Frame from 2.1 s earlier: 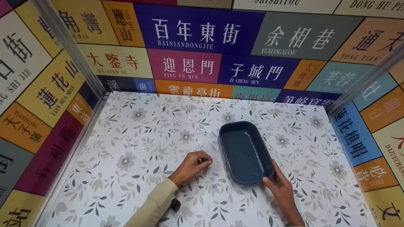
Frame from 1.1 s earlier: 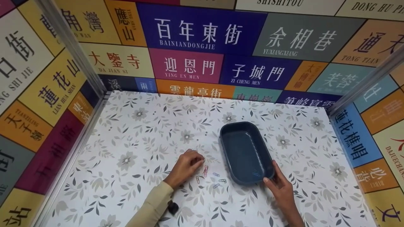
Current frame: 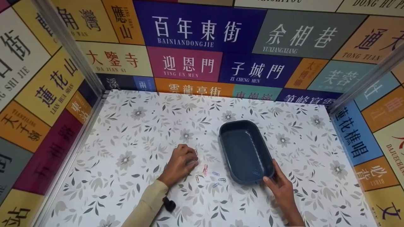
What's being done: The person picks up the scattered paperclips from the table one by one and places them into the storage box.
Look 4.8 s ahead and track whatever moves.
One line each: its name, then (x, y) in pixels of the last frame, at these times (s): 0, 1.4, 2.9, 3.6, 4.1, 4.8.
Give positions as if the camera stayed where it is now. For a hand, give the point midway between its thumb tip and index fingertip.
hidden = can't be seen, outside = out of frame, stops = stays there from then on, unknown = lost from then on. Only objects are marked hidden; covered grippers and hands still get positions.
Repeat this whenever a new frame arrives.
pink paperclip: hidden (196, 162) (199, 159) (211, 154) (222, 152) (233, 150)
left hand: (202, 159) (198, 157) (202, 157) (214, 152) (225, 150) (234, 148)

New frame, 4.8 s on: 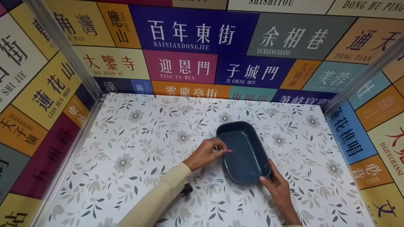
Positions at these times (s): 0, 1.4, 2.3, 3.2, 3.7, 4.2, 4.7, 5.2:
pink paperclip: (229, 151) (250, 157) (257, 161) hidden hidden (252, 168) stops
left hand: (230, 149) (252, 154) (257, 156) (259, 165) (258, 166) (253, 165) (248, 159) (242, 159)

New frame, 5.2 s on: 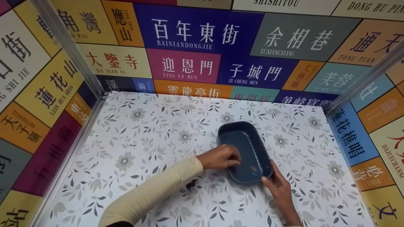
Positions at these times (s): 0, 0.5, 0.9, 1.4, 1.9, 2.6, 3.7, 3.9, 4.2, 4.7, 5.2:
left hand: (244, 160) (240, 154) (234, 153) (224, 153) (219, 153) (216, 153) (213, 153) (211, 153) (207, 151) (202, 152) (199, 150)

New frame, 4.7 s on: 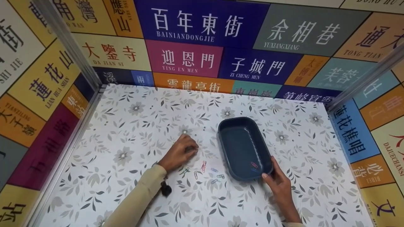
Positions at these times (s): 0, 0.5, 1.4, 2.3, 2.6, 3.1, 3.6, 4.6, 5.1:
dark red paperclip: hidden hidden (193, 149) (194, 147) (193, 146) (196, 141) (201, 140) (215, 139) (224, 139)
left hand: (202, 147) (199, 146) (198, 145) (196, 145) (196, 144) (199, 140) (204, 138) (217, 136) (225, 137)

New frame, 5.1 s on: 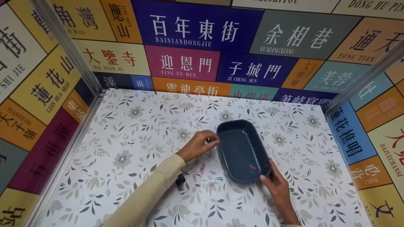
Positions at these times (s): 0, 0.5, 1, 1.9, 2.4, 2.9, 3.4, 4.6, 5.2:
dark red paperclip: (222, 141) (229, 142) (234, 145) (245, 148) (248, 153) hidden hidden hidden (251, 168)
left hand: (223, 139) (230, 140) (235, 142) (247, 145) (251, 149) (251, 153) (252, 153) (258, 154) (258, 149)

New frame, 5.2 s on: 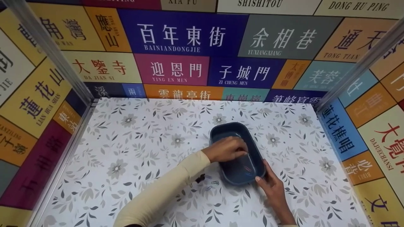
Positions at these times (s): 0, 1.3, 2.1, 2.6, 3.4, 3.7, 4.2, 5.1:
left hand: (251, 150) (227, 162) (204, 180) (194, 181) (191, 180) (193, 178) (193, 180) (192, 176)

